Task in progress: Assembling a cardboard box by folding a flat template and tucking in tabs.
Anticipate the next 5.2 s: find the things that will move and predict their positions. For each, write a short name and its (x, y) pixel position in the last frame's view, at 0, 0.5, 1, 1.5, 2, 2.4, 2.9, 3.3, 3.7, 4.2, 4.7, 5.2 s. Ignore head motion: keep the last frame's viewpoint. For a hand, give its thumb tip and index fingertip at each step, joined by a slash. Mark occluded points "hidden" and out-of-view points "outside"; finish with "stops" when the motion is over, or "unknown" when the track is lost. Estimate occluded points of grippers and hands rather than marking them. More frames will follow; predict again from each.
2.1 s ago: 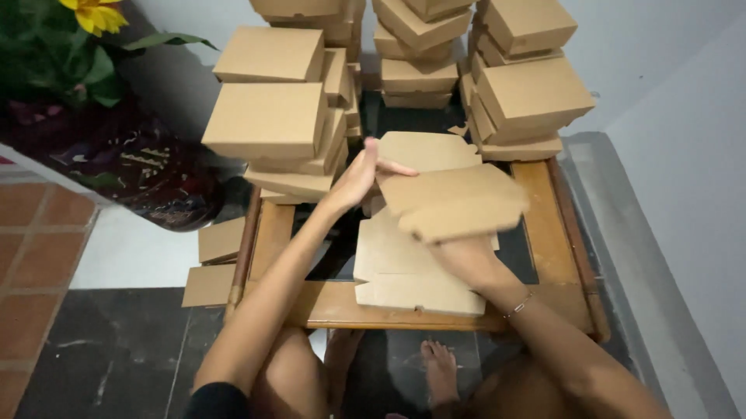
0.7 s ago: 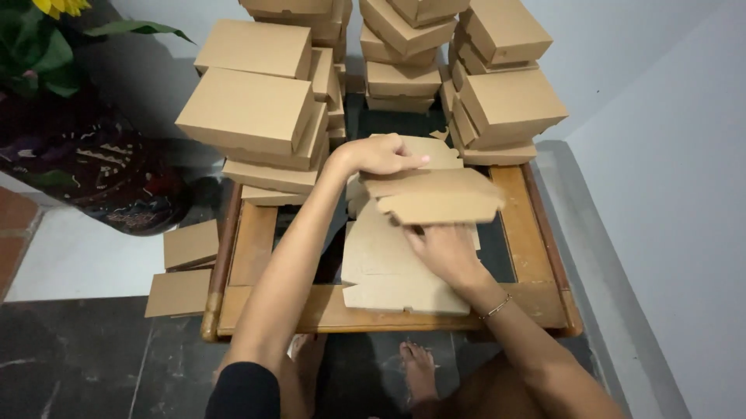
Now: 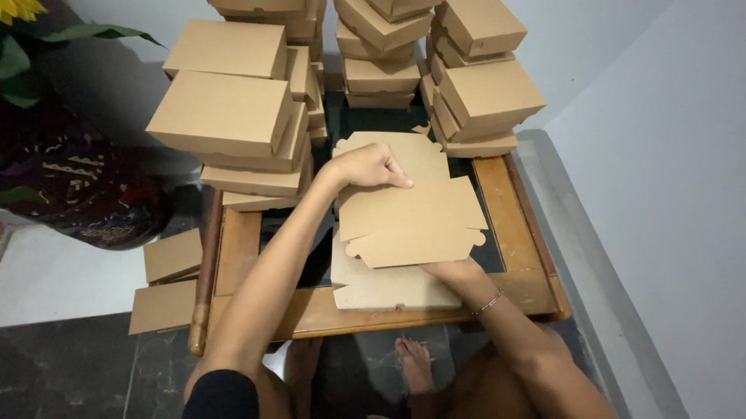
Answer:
flat brown cardboard box template: (414, 219) (414, 229) (416, 213) (401, 226) stops
left hand: (408, 184)/(405, 185) (412, 201)/(414, 192) (402, 190)/(403, 165) (398, 203)/(401, 175) (395, 205)/(396, 182) (393, 203)/(385, 172) (392, 206)/(388, 173) (394, 208)/(389, 175) (405, 218)/(397, 180) (420, 234)/(409, 191) (433, 254)/(414, 209) (432, 247)/(418, 252)
right hand: (400, 242)/(405, 232) (419, 257)/(418, 239) (448, 225)/(450, 214) (401, 196)/(402, 168) (400, 203)/(412, 174) (398, 207)/(410, 175) (402, 204)/(406, 174) (406, 204)/(413, 174) (413, 198)/(425, 173) (407, 190)/(408, 171) (391, 190)/(394, 171) (351, 196)/(355, 170)

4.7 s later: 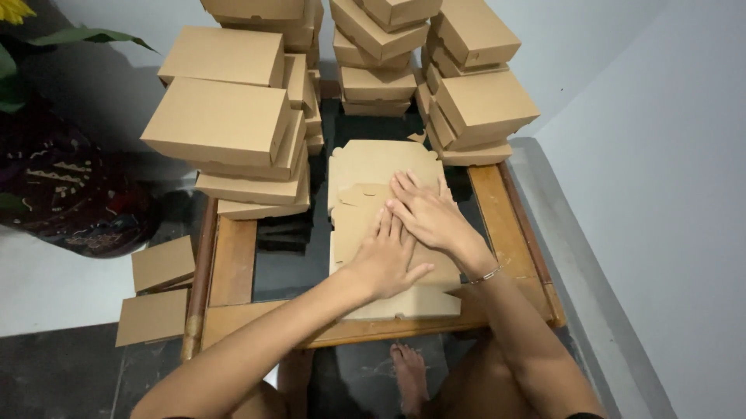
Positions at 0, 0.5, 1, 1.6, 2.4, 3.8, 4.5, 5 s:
left hand: (432, 266)/(412, 220) (431, 260)/(416, 263) (419, 247)/(410, 218) (407, 221)/(398, 203) (386, 187)/(376, 164) (417, 225)/(404, 191) (413, 217)/(392, 183) (410, 214)/(377, 178)
right hand: (390, 202)/(392, 182) (349, 208)/(352, 181) (364, 206)/(367, 183) (419, 190)/(421, 196) (393, 181)/(419, 164) (428, 180)/(422, 171) (422, 194)/(409, 186) (421, 192)/(409, 185)

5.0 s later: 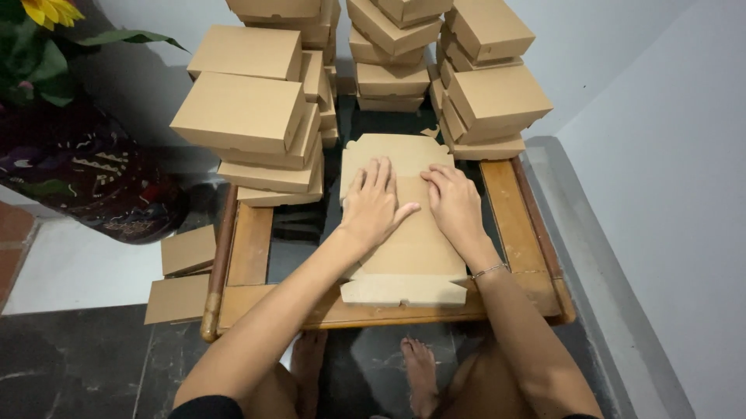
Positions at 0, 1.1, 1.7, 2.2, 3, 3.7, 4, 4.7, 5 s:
flat brown cardboard box template: (408, 225) (407, 222) (410, 226) (414, 223) (409, 221) (407, 223) (410, 224) (402, 207) (390, 196)
left hand: (421, 205)/(390, 170) (406, 202)/(367, 171) (417, 201)/(410, 172) (410, 197)/(399, 171) (416, 207)/(397, 170) (422, 236)/(400, 177) (437, 293)/(452, 202) (430, 252)/(455, 188) (416, 193)/(424, 167)
right hand: (432, 184)/(421, 177) (433, 179)/(422, 174) (420, 183)/(417, 179) (427, 177)/(430, 183) (417, 175)/(425, 184) (454, 183)/(453, 182) (464, 174)/(461, 174) (475, 161)/(467, 150) (459, 162)/(454, 147)

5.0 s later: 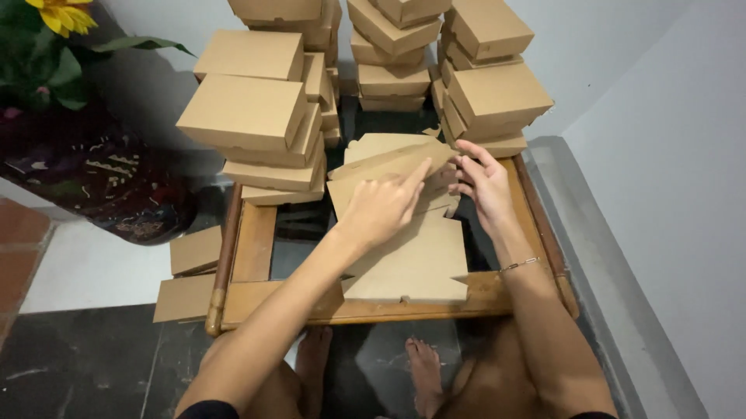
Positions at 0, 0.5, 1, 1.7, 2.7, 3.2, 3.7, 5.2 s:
flat brown cardboard box template: (394, 192) (412, 159) (413, 138) (401, 225) (408, 239) stops
left hand: (419, 188)/(428, 163) (389, 141)/(393, 130) (333, 115)/(345, 107) (359, 132)/(380, 149) (382, 174)/(385, 150) (381, 172)/(390, 161) (389, 167)/(395, 164) (390, 176)/(394, 173)
right hand: (462, 159)/(458, 144) (468, 158)/(465, 142) (450, 176)/(455, 153) (441, 192)/(450, 187) (409, 170)/(403, 154) (410, 169)/(408, 153) (414, 172)/(413, 162) (424, 183)/(411, 173)

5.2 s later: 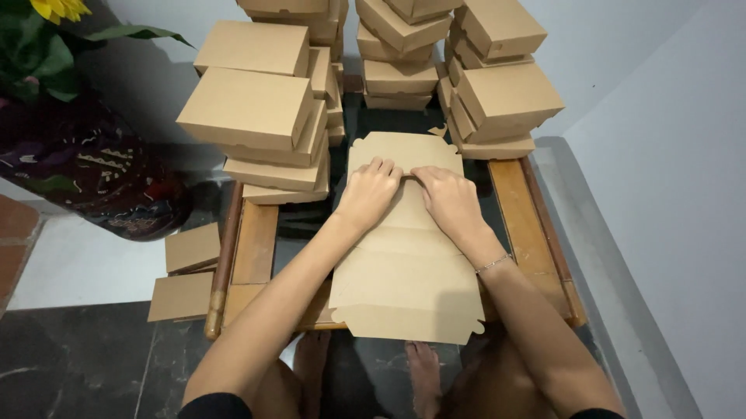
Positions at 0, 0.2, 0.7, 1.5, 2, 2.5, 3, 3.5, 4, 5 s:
left hand: (391, 177)/(395, 174) (393, 177)/(397, 171) (394, 178)/(398, 174) (396, 181)/(398, 177) (404, 191)/(401, 176) (400, 192)/(388, 171) (419, 217)/(409, 187) (435, 237)/(420, 199) (422, 226)/(411, 185) (400, 200)/(377, 170)
right hand: (427, 184)/(413, 174) (426, 183)/(411, 172) (425, 181)/(411, 173) (422, 183)/(407, 174) (422, 190)/(417, 176) (422, 189)/(419, 171) (409, 177)/(400, 179) (377, 182)/(383, 177) (409, 171)/(412, 183) (425, 174)/(433, 176)

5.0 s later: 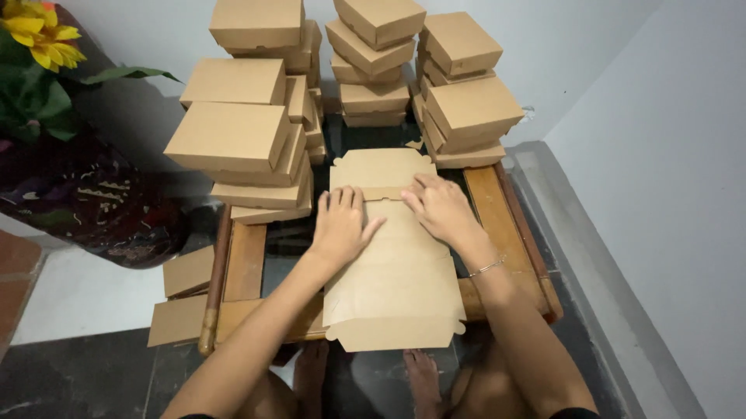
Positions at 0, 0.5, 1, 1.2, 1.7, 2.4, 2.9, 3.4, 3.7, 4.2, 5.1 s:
flat brown cardboard box template: (390, 261) (391, 262) (389, 261) (394, 264) (392, 259) (398, 263) (408, 262) (399, 258) (396, 263) (379, 270) (400, 199)
left hand: (382, 219)/(359, 192) (414, 257)/(398, 209) (412, 253)/(398, 216) (412, 250)/(400, 210) (389, 226)/(382, 196) (350, 200)/(357, 195) (355, 194)/(344, 170) (346, 181)/(351, 189) (350, 188)/(352, 194) (367, 198)/(365, 187) (332, 182)/(332, 178)
right hand: (402, 193)/(412, 194) (370, 190)/(384, 206) (351, 190)/(359, 204) (369, 191)/(378, 205) (403, 189)/(411, 201) (414, 189)/(413, 188) (422, 177)/(428, 166) (430, 172)/(433, 168) (411, 182)/(421, 160) (411, 188)/(416, 174) (514, 140)/(472, 143)

